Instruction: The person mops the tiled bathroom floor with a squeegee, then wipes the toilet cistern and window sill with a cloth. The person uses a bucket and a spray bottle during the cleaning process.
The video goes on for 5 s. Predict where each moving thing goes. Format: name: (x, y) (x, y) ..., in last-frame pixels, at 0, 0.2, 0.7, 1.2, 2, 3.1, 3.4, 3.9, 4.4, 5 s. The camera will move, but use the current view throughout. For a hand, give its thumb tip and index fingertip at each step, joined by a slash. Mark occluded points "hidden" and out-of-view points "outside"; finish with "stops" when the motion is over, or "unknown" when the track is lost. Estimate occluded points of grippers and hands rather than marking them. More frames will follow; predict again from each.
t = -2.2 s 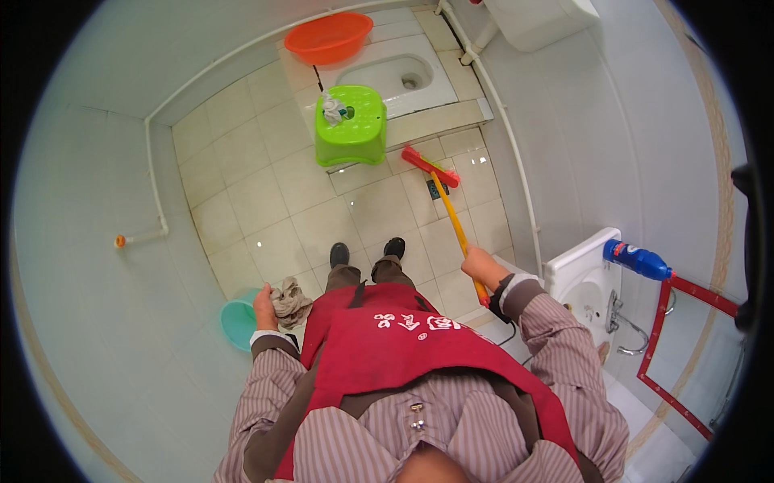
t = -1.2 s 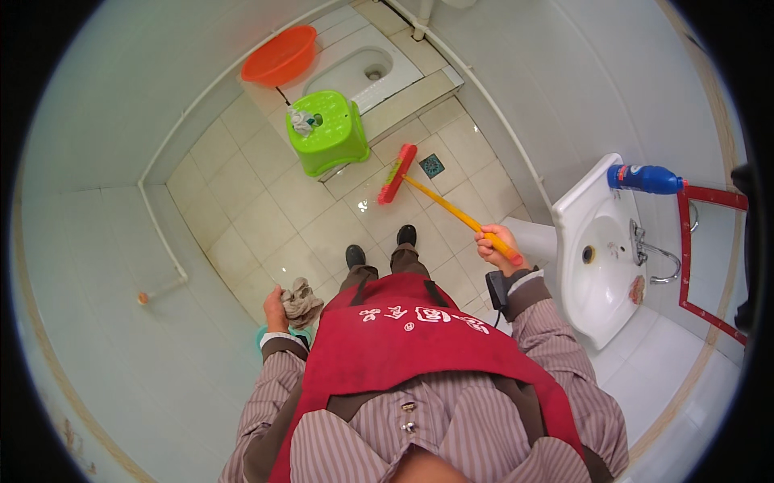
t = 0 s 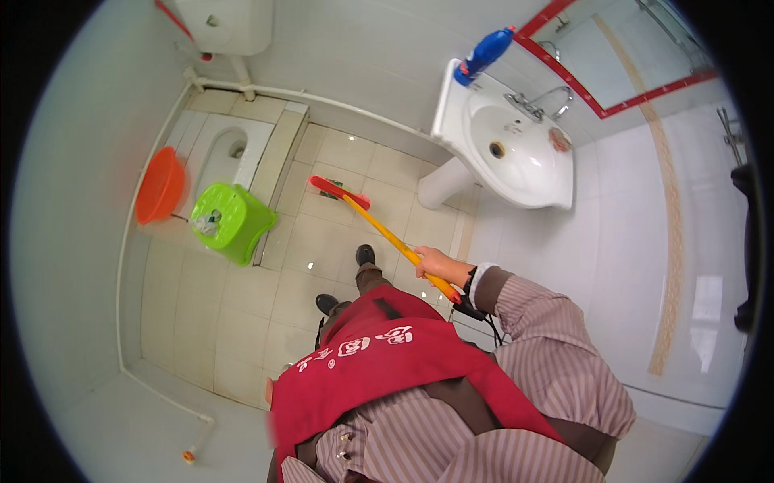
red broom with yellow handle: (385, 232) (416, 242) (400, 216) (377, 165) (354, 169) (362, 169) (379, 171) (438, 245) (389, 236) (423, 227)
crumpled beige cloth: (287, 372) (285, 372) (281, 372) (285, 347) (271, 342) (250, 298) (249, 293) (240, 278) (239, 274) (276, 305)
left hand: (266, 376)/(276, 377) (263, 371)/(273, 373) (258, 373)/(267, 373) (262, 350)/(272, 349) (241, 335)/(252, 336) (226, 281)/(235, 287) (226, 275)/(235, 282) (224, 255)/(230, 264) (226, 248)/(229, 257) (249, 285)/(256, 292)
right hand: (418, 274)/(414, 260) (430, 264)/(433, 264) (393, 204)/(399, 207) (389, 168)/(395, 173) (368, 197)/(369, 195) (377, 180)/(380, 186) (417, 189)/(418, 194) (455, 265)/(454, 271) (387, 242)/(389, 245) (447, 246)/(437, 248)

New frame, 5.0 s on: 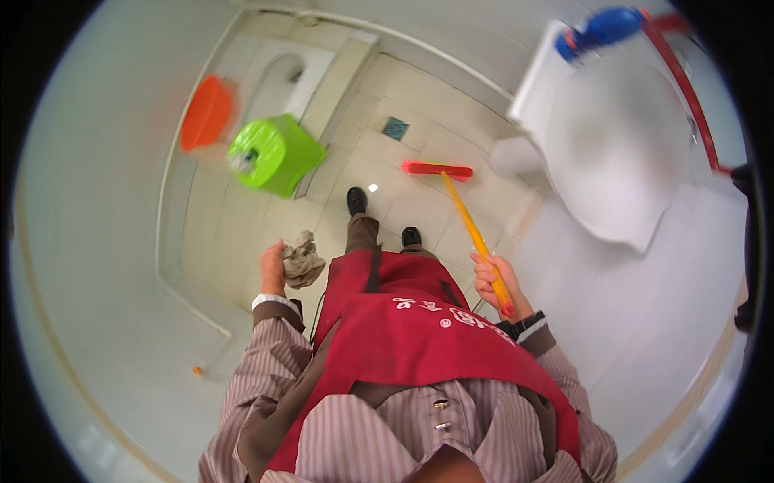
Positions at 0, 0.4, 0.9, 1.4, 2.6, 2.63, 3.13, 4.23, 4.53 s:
red broom with yellow handle: (469, 226) (440, 262) (270, 325) (267, 403) (329, 155) (336, 160) (391, 232) (218, 308) (263, 295)
crumpled beige cloth: (302, 262) (278, 343) (270, 395) (364, 422) (436, 306) (436, 307) (456, 331) (283, 310) (345, 301)
left hand: (278, 240)/(286, 245) (249, 336)/(258, 336) (249, 404)/(257, 400) (343, 440)/(348, 434) (427, 328)/(429, 321) (425, 329)/(428, 322) (443, 350)/(446, 341) (243, 317)/(250, 299) (321, 304)/(324, 296)
right hand: (488, 257)/(478, 256) (446, 272)/(446, 275) (295, 325)/(302, 328) (274, 399)/(284, 393) (387, 151)/(363, 137) (399, 155)/(375, 140) (471, 212)/(442, 195) (239, 293)/(232, 284) (298, 272)/(284, 263)

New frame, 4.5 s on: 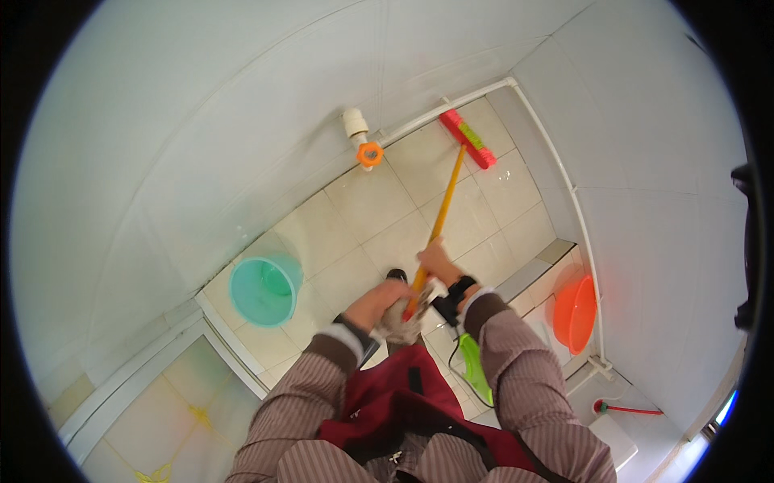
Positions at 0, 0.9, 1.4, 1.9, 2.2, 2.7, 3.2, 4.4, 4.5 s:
red broom with yellow handle: (441, 216) (317, 364) (328, 339) (349, 363) (401, 313) (339, 400) (409, 373) (346, 455) (347, 465)
crumpled beige cloth: (400, 320) (284, 458) (319, 435) (291, 470) (354, 394) (265, 460) hidden (341, 481) outside
left hand: (414, 294)/(416, 299) (290, 467)/(289, 453) (321, 443)/(321, 432) (310, 479)/(307, 463) (365, 411)/(372, 388) (287, 473)/(297, 454) (338, 447)/(344, 422) outside/(365, 481) outside
right hand: (420, 255)/(435, 245) (301, 393)/(307, 391) (319, 356)/(324, 361) (323, 396)/(324, 397) (383, 322)/(388, 321) (317, 405)/(327, 402) (384, 380)/(382, 372) (319, 458)/(317, 454) (321, 466)/(319, 462)

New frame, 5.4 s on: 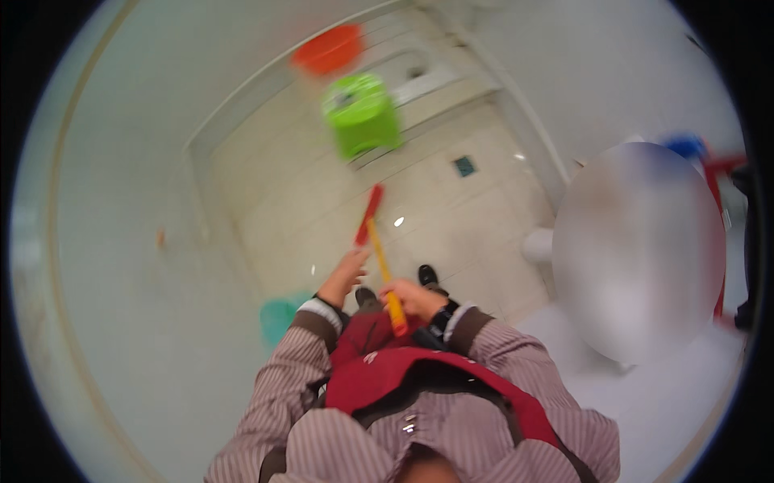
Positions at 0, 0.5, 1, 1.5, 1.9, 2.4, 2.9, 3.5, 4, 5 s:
red broom with yellow handle: (383, 266) (265, 272) (309, 268) (442, 253) (336, 258) (295, 244) (272, 233) (323, 209) (333, 250) (385, 254)
crumpled beige cloth: (529, 229) (609, 206) stops
left hand: (372, 247)/(367, 249) (280, 271)/(275, 271) (344, 272)/(333, 276) (475, 276)/(456, 265) (367, 267)/(355, 265) (327, 255)/(321, 258) (306, 244)/(297, 241) (351, 231)/(334, 222) (368, 278)/(349, 266) (422, 278)/(415, 273)
right hand: (382, 291)/(382, 292) (272, 300)/(276, 298) (333, 292)/(333, 290) (466, 324)/(465, 306) (376, 296)/(371, 286) (316, 263)/(315, 262) (286, 264)/(287, 257) (342, 255)/(343, 250) (359, 310)/(357, 300) (428, 297)/(423, 290)

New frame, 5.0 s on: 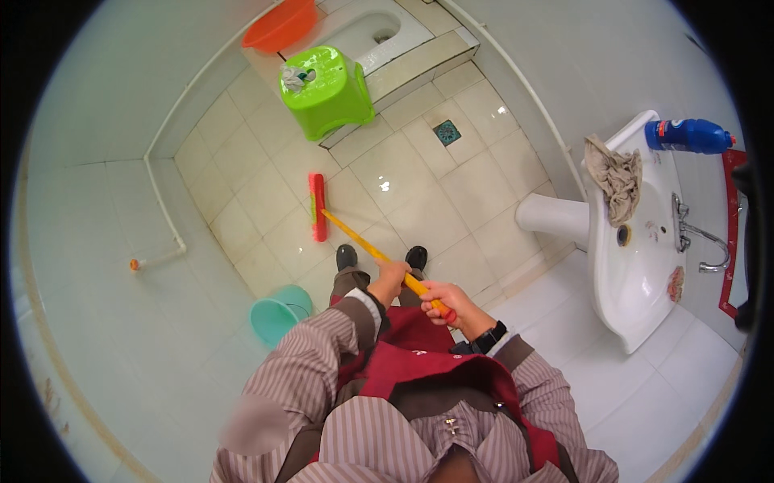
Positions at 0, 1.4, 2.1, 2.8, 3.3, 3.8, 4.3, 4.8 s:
red broom with yellow handle: (373, 251) (413, 407) (383, 416) (516, 292) (444, 213) (545, 178) (576, 328) (621, 299)
left hand: (416, 268)/(407, 262) (359, 417)/(384, 434) (368, 416)/(374, 414) (429, 299)/(448, 294) (412, 233)/(424, 232) (460, 234)/(490, 239) (384, 153)/(399, 143) (351, 145)/(363, 134)
right hand: (429, 297)/(422, 288) (384, 412)/(379, 398) (361, 388)/(367, 388) (462, 262)/(456, 263) (399, 234)/(412, 236) (495, 233)/(491, 235) (578, 320)/(582, 318) (594, 281)/(593, 279)

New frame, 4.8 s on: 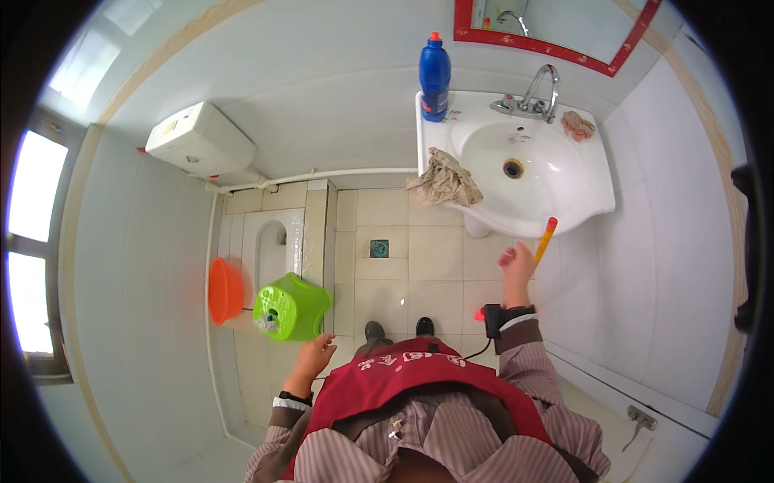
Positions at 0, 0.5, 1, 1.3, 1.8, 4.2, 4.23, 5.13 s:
crumpled beige cloth: (446, 180) (439, 182) (294, 208) (227, 186) (165, 131) (187, 127) (193, 124) (226, 140)
left hand: (335, 348)/(333, 337) (323, 347)/(321, 338) (303, 215)/(301, 197) (222, 184)/(218, 175) (167, 127)/(160, 132) (190, 124)/(181, 131) (201, 120)/(190, 126) (228, 135)/(219, 146)
right hand: (517, 245)/(516, 242) (449, 183)/(449, 170) (308, 212)/(301, 202) (302, 131)/(298, 119) (195, 101)/(193, 97) (249, 23)/(246, 22) (249, 22)/(246, 21) (261, 11)/(256, 11)

